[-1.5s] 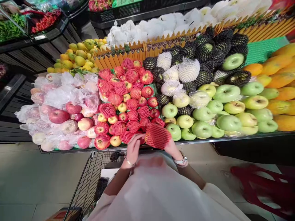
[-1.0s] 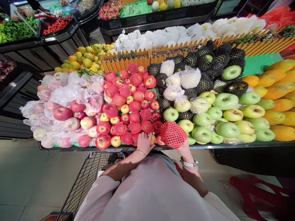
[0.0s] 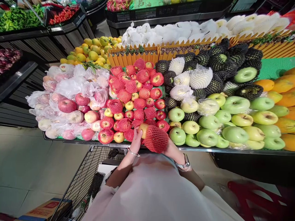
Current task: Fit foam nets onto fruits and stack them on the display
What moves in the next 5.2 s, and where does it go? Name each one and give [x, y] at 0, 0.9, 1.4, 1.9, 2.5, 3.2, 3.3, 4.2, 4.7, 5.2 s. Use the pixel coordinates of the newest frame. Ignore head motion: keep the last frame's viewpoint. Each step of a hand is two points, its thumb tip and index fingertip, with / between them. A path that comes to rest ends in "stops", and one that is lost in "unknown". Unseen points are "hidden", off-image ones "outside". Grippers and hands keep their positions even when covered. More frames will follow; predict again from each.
red foam net: [156, 139] [146, 136] [140, 135] [150, 135] [144, 131] [146, 138] [146, 138] [153, 139] [156, 134] [155, 138]
red-yellow apple: [144, 131] [146, 135] [142, 134] [152, 134] [144, 128] [146, 137] [146, 137] [152, 139] [155, 134] [155, 138]
left hand: [142, 130]/[142, 128] [134, 132]/[142, 127] [127, 131]/[140, 126] [139, 133]/[150, 130] [137, 129]/[146, 129] [136, 133]/[142, 132] [136, 133]/[142, 132] [147, 140]/[143, 132] [153, 142]/[147, 128] [154, 145]/[153, 130]
right hand: [155, 145]/[149, 140] [152, 141]/[150, 142] [150, 142]/[148, 139] [150, 141]/[147, 135] [153, 134]/[150, 127] [156, 135]/[154, 135] [155, 136]/[154, 135] [161, 129]/[151, 125] [153, 139]/[158, 121] unknown

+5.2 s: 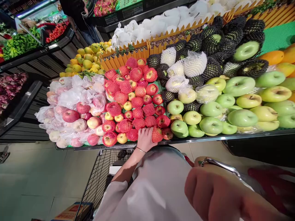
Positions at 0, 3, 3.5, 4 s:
red foam net: hidden hidden [106, 154] [138, 135]

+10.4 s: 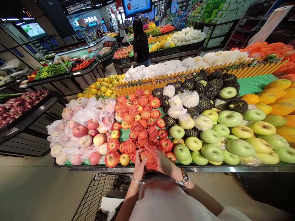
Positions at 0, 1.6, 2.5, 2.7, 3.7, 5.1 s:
red foam net: [150, 157] [151, 155] [124, 131] [125, 134] [114, 144] hidden
red-yellow apple: [147, 157] [150, 153] [124, 131] [125, 134] [114, 144] hidden
left hand: [146, 157]/[143, 151] [142, 155]/[145, 150] [125, 138]/[123, 127] [124, 136]/[129, 132] [112, 146]/[112, 137] [126, 112]/[121, 106]

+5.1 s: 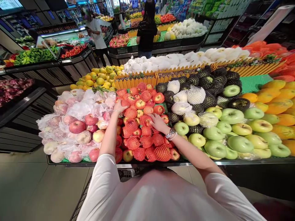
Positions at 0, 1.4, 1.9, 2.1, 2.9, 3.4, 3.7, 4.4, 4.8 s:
apple in red net: [146, 96] [147, 95] [146, 96] [158, 112] [170, 125] [165, 130] hidden hidden hidden
apple in red net: hidden hidden hidden hidden [154, 120] [151, 119] [151, 117] [152, 128] [153, 131]
left hand: [128, 106]/[122, 101] [124, 117]/[120, 107] [107, 155]/[103, 146] [124, 156]/[124, 150] [156, 130]/[158, 121] [157, 123]/[155, 113] [146, 112]/[150, 112] [147, 123]/[149, 120] [149, 127]/[149, 123]
right hand: [150, 122]/[147, 115] [147, 102]/[147, 93] [145, 102]/[146, 91] [158, 118]/[155, 107] [169, 132]/[167, 122] [160, 135]/[158, 124] [161, 120]/[158, 113] [158, 132]/[154, 121] [158, 137]/[153, 123]

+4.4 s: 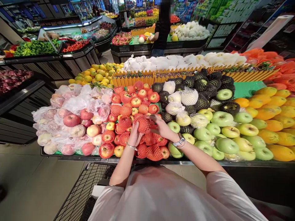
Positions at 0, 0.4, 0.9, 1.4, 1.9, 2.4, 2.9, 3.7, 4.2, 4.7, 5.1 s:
apple in red net: [142, 125] [143, 128] [143, 136] [140, 138] [141, 135] [151, 125] [153, 111] stops
apple in red net: hidden hidden hidden hidden hidden hidden hidden [118, 132] [146, 135] [156, 133] [156, 133]
left hand: [138, 120]/[141, 117] [139, 124]/[140, 120] [144, 134]/[140, 125] [139, 135]/[134, 125] [142, 131]/[144, 127] [157, 130]/[149, 114] [162, 139]/[159, 126] [121, 138]/[116, 127] [147, 142]/[146, 128] [158, 139]/[157, 126] [130, 124]/[119, 115]
right hand: [148, 129]/[145, 118] [148, 134]/[144, 121] [151, 135]/[140, 130] [138, 131]/[136, 130] [149, 130]/[147, 128] [152, 130]/[149, 117] [150, 118]/[155, 107] [150, 117]/[150, 106] [153, 119]/[151, 110] [161, 128]/[157, 123] [150, 126]/[146, 121]

